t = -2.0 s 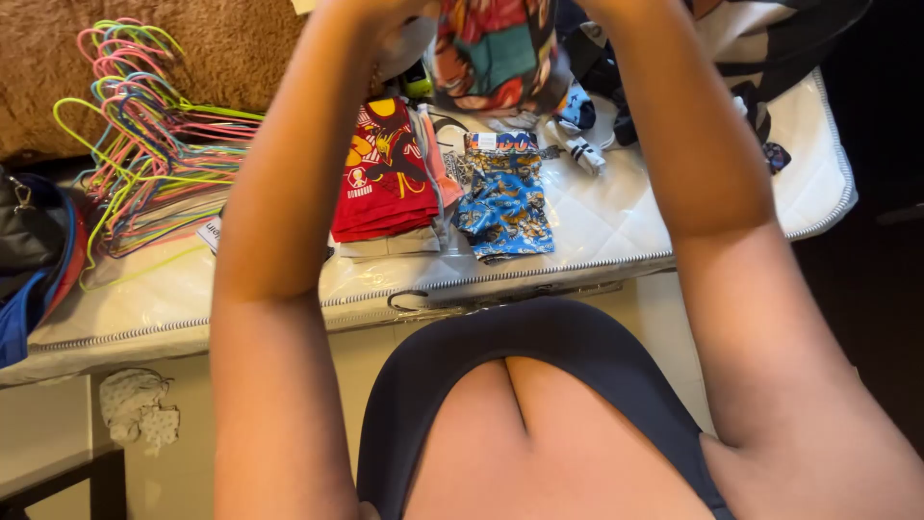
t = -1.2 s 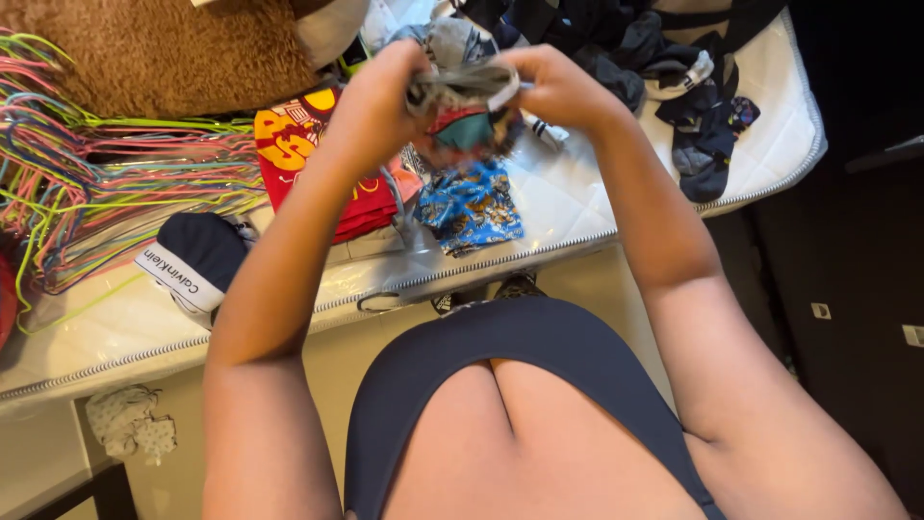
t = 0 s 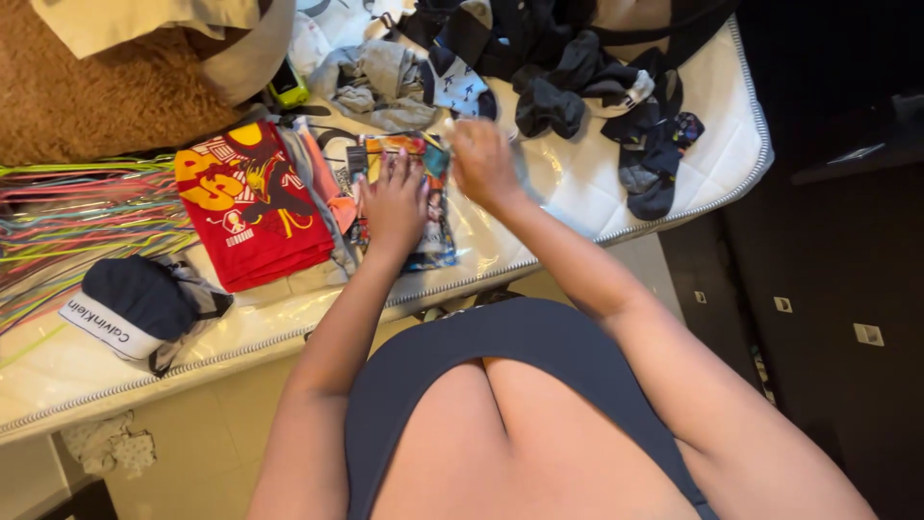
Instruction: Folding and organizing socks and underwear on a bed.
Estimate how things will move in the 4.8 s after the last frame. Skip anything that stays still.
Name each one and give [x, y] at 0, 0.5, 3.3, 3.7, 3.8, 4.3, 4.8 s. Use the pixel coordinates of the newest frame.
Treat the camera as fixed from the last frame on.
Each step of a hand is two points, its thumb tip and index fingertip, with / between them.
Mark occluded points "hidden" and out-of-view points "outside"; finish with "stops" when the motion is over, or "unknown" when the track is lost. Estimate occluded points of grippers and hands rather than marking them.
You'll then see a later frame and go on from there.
anime print boxer briefs: [409, 195] [398, 241] stops
small white sock with black stripes: [490, 145] [506, 126] [517, 223] stops
pair of gray socks: [375, 82] [375, 82] [375, 82] [375, 82] [375, 82] [375, 82] [392, 137]
pale sock with blue cuff: hidden hidden hidden hidden hidden [368, 57] [462, 136]
left hand: [425, 188]/[420, 166] [492, 141]/[472, 116] unknown
right hand: [452, 164]/[442, 145] [517, 139]/[510, 129] [492, 121]/[483, 96] [591, 17]/[588, 4] [597, 19]/[594, 8] [566, 76]/[565, 52] [703, 115]/[703, 100]

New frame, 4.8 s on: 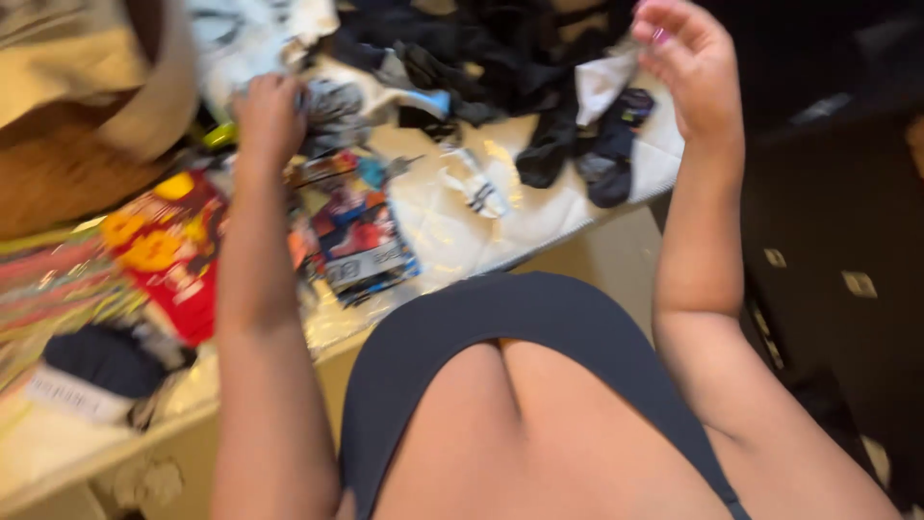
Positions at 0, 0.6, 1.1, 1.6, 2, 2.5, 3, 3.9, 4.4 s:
pair of gray socks: [326, 113] [248, 23] [189, 8] outside outside outside [318, 21] outside outside
left hand: [305, 104]/[303, 82] outside outside outside outside outside [237, 1]/outside outside outside
right hand: [645, 32]/[643, 15] [271, 91]/outside outside outside outside [292, 8]/[313, 15] outside outside [338, 67]/[325, 42]

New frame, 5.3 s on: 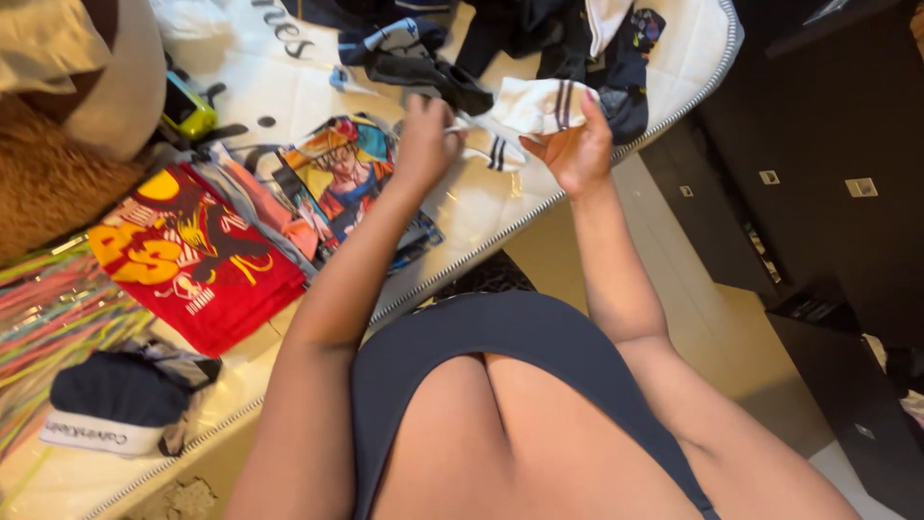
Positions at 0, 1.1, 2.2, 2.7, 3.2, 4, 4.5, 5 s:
small white sock with black stripes: [488, 149] [407, 148] hidden [378, 158] stops
small white sock with brown stripes: [540, 105] [425, 104] [436, 156] stops
white and gray striped sock: [606, 20] [606, 20] [606, 20] [606, 20] [606, 20] [606, 20] outside outside
small black sock with white pattern: hidden hidden [378, 65] [342, 72] stops
thin black ankle sock: [440, 79] [440, 79] [453, 65] [444, 108] stops
dark sock with gray heel and purple trim: hidden hidden hidden hidden outside outside outside [329, 5]
left hand: [460, 133]/[448, 119] [424, 182]/[394, 169] [387, 90]/[370, 55] outside outside outside [334, 9]/outside outside
right hand: [585, 96]/[553, 91] [446, 156]/[449, 136] [497, 99]/[454, 89] [458, 161]/[433, 144] [502, 212]/[483, 188] [491, 129]/[462, 106] [558, 12]/outside outside

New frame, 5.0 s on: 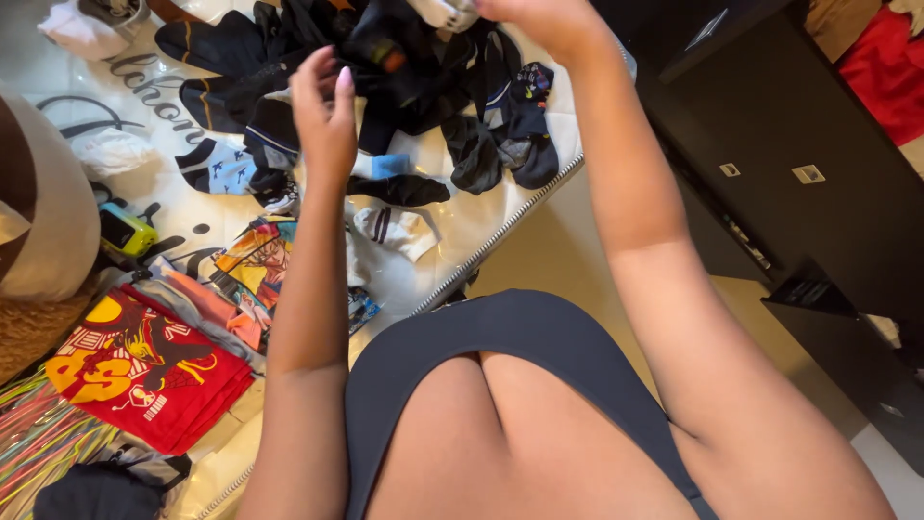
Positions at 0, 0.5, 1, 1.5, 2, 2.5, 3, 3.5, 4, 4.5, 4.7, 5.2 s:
white and gray striped sock: [448, 12] [371, 31] stops
dark sock with gray heel and purple trim: [274, 127] [274, 127] [220, 118] [213, 177] [230, 213] [245, 171] [273, 120] [304, 157] [270, 152] [120, 53] [106, 82] [106, 82]
dark sock with gray heel: [498, 104] [491, 46] [360, 95] [247, 180] [252, 217] [248, 172] [277, 123] [303, 157] [270, 152] [120, 53] [106, 82] [106, 82]
black sock with colorful print: [533, 82] [533, 82] [533, 82] [533, 82] [533, 82] [533, 82] [533, 82] [533, 82] [533, 82] [545, 79] [549, 78] [503, 54]
left hand: [343, 76]/[322, 52] [219, 146]/[199, 141] [262, 112]/[238, 121] [234, 178]/[218, 170] [260, 217]/[252, 208] [266, 172]/[251, 167] [294, 121]/[287, 108] [265, 140]/[288, 129] [243, 121]/[262, 111] [136, 67]/[107, 57] [194, 68]/[149, 58] [363, 68]/[356, 54]
right hand: outside [500, 16]/[503, 21] outside/[339, 48] [273, 174]/[270, 160] [290, 215]/[270, 187] [283, 174]/[256, 135] [298, 135]/[277, 105] [300, 129]/[272, 105] [269, 115]/[253, 99] [492, 86]/[480, 64] [568, 84]/[576, 60] outside

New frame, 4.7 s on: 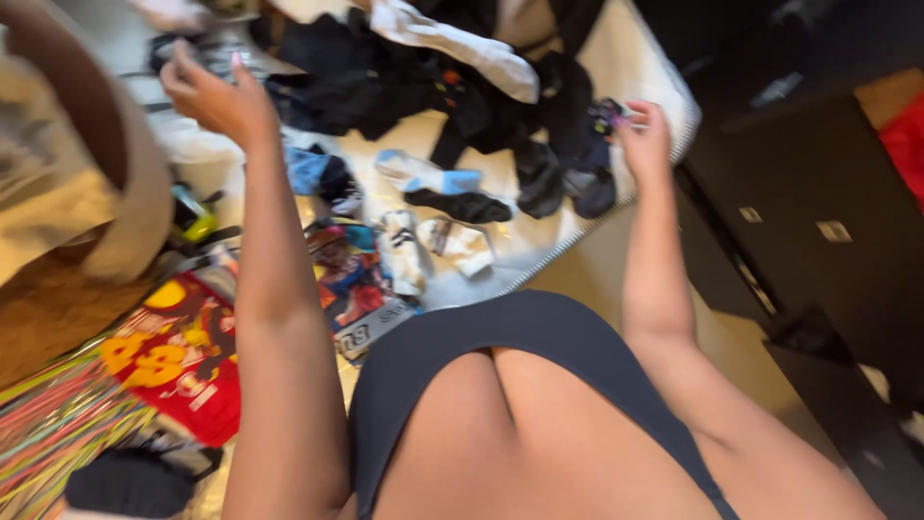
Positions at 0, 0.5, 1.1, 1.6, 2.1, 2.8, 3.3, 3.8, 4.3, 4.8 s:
light blue patterned sock with navy trim: [309, 170] [309, 170] [309, 170] [309, 170] [309, 170] [309, 170] [280, 134] [320, 186] stops
pale sock with blue cuff: [427, 173] [427, 173] [427, 173] [427, 173] [427, 173] [420, 154] [415, 140] [383, 174] stops
white and gray striped sock: [459, 46] [459, 46] [459, 46] [459, 46] [459, 46] [459, 46] [459, 46] [440, 28] [359, 124] [437, 144]
small black sock with white pattern: [341, 185] [341, 185] [341, 185] [341, 185] [341, 185] [341, 185] [341, 185] [268, 143] [263, 171] [263, 171]
black sock with colorful print: [606, 117] [582, 95] [278, 34] [252, 60] [299, 123] [227, 66] [215, 46] stops
black sock with colorful print: [450, 87] [447, 83] [270, 27] [245, 59] [301, 121] [227, 65] [215, 46] stops
left hand: [262, 61]/[221, 46] [440, 88]/[436, 74] [262, 53]/[244, 44] [256, 95]/[236, 60] [257, 96]/[273, 83] [249, 102]/[225, 80] [249, 99]/[252, 103] [322, 140]/[302, 131] [363, 68]/[420, 63] [374, 119]/[369, 96]
right hand: [622, 124]/[633, 103] [597, 42]/[593, 33] [316, 62]/[309, 20] [290, 84]/[290, 64] [333, 99]/[313, 64] [388, 166]/[382, 145] [436, 94]/[441, 85] [478, 68]/[486, 49] [441, 106]/[442, 113] [531, 88]/[524, 81]

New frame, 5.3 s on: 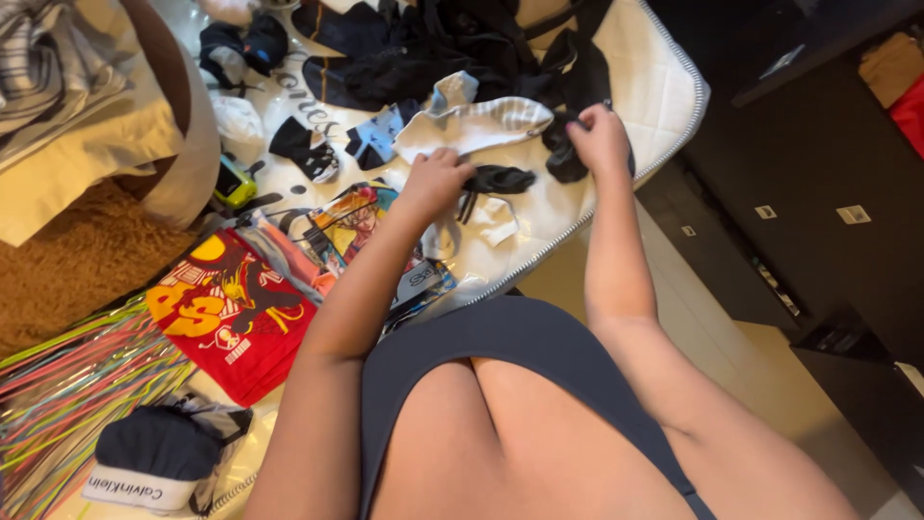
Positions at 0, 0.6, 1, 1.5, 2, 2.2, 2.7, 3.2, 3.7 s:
white and gray striped sock: [474, 127] [548, 218] stops
thin black ankle sock: [500, 179] [500, 179] [461, 179] [454, 110] [441, 90] [434, 102] [444, 108] [438, 73] [438, 105]
black ankle sock: [567, 149] [545, 114] [407, 125] [447, 109] [448, 108] [435, 104] [445, 109] [440, 73] [439, 106]
left hand: [458, 183]/[473, 169] [499, 88]/[497, 84] [416, 109]/[396, 105] [442, 105]/[444, 90] [407, 71]/[424, 70] [371, 79]/[386, 73] [378, 86]/[400, 85] [389, 85]/[400, 65] [409, 83]/[417, 87]
right hand: [565, 127]/[584, 117] [561, 86]/[553, 85] [474, 157]/[474, 147] [474, 76]/[464, 86] [475, 72]/[464, 61] [469, 76]/[461, 73] [461, 65]/[442, 70] [441, 69]/[441, 22] [443, 75]/[447, 70]

